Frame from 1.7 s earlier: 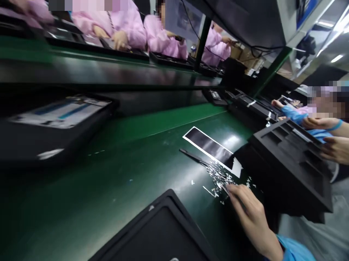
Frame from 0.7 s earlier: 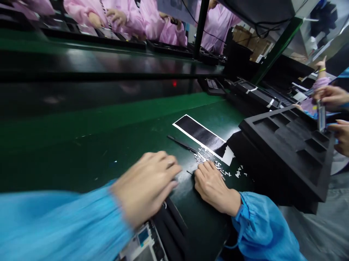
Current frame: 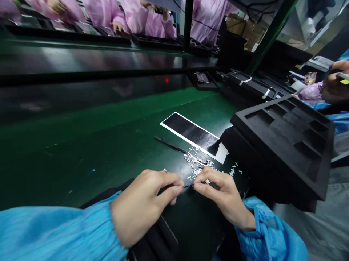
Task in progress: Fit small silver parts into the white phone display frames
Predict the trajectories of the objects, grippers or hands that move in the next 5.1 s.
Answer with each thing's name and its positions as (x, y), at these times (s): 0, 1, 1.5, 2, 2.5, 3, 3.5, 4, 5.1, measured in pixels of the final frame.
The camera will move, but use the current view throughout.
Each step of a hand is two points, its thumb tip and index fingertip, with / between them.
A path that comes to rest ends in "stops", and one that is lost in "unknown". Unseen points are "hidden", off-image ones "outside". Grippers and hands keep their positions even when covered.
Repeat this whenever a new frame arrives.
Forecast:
small silver and black flex part: (188, 186) (173, 197) (145, 228) outside hidden outside outside outside outside
left hand: (184, 184)/(177, 204) (184, 197)/(177, 208) (148, 242)/outside unknown
right hand: (196, 185)/(194, 192) (230, 177)/(234, 188) (144, 227)/(138, 224) unknown

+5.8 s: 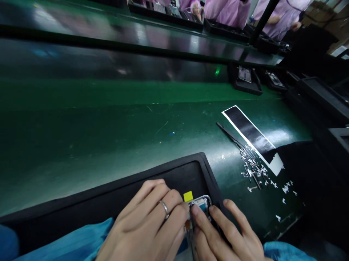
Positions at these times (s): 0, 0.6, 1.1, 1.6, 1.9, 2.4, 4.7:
small silver and black flex part: (190, 207) (188, 205) (187, 205) (187, 206) (182, 208) hidden hidden
left hand: (182, 220)/(185, 216) (172, 203)/(182, 217) (169, 208)/(181, 217) (168, 214)/(182, 219) (169, 208)/(177, 224) (145, 204)/(162, 226) (215, 168)/(209, 165)
right hand: (205, 235)/(196, 232) (202, 237)/(195, 231) (204, 241)/(195, 231) (203, 242)/(194, 233) (200, 237)/(191, 233) (194, 240)/(187, 234) (261, 181)/(256, 184)

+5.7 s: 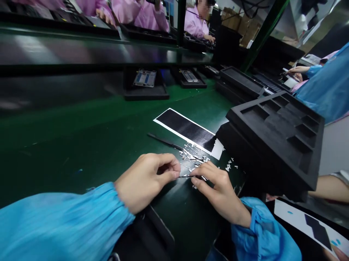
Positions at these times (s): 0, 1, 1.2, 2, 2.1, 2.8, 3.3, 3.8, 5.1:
small silver and black flex part: (185, 176) (172, 193) (178, 215) (169, 219) (165, 219) outside outside outside outside
left hand: (182, 169)/(176, 179) (171, 198)/(178, 202) (174, 214)/(182, 223) (179, 212)/(173, 227) (173, 208)/(169, 221) outside outside outside outside
right hand: (193, 179)/(188, 181) (179, 204)/(171, 207) (181, 208)/(177, 223) (207, 181)/(206, 189) (219, 172)/(220, 180) unknown

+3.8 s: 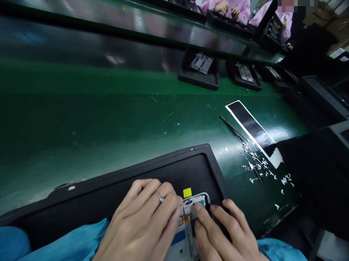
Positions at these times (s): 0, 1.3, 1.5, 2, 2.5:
left hand: (175, 205)/(181, 215) (170, 202)/(183, 216) (170, 198)/(180, 218) (174, 198)/(183, 210) (170, 221)/(187, 214)
right hand: (202, 232)/(194, 232) (200, 234)/(191, 227) (197, 231)/(193, 225) (204, 228)/(191, 225) (210, 233)/(191, 223)

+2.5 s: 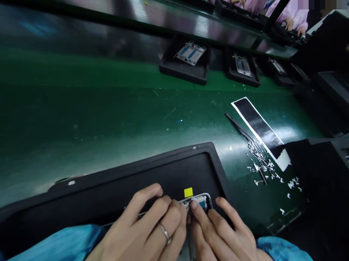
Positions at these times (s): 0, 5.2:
left hand: (170, 224)/(187, 216) (251, 180)/(248, 178)
right hand: (211, 240)/(191, 226) (269, 180)/(263, 185)

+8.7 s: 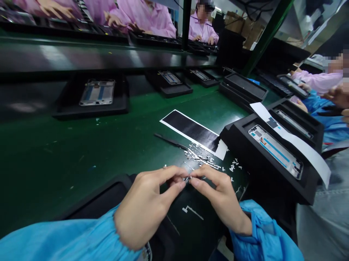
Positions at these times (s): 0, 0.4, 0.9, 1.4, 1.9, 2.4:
small silver and black flex part: (187, 179) (188, 177) (190, 177) (190, 178) (193, 196) (198, 214)
left hand: (187, 178)/(190, 181) (190, 177)/(190, 178) (191, 181)/(192, 181) (185, 177)/(190, 182) (180, 193)/(187, 212) (202, 209)/(196, 224)
right hand: (191, 179)/(187, 183) (187, 186)/(185, 187) (188, 189)/(191, 197) (197, 176)/(195, 178) (195, 193)/(194, 201) (197, 197)/(197, 210)

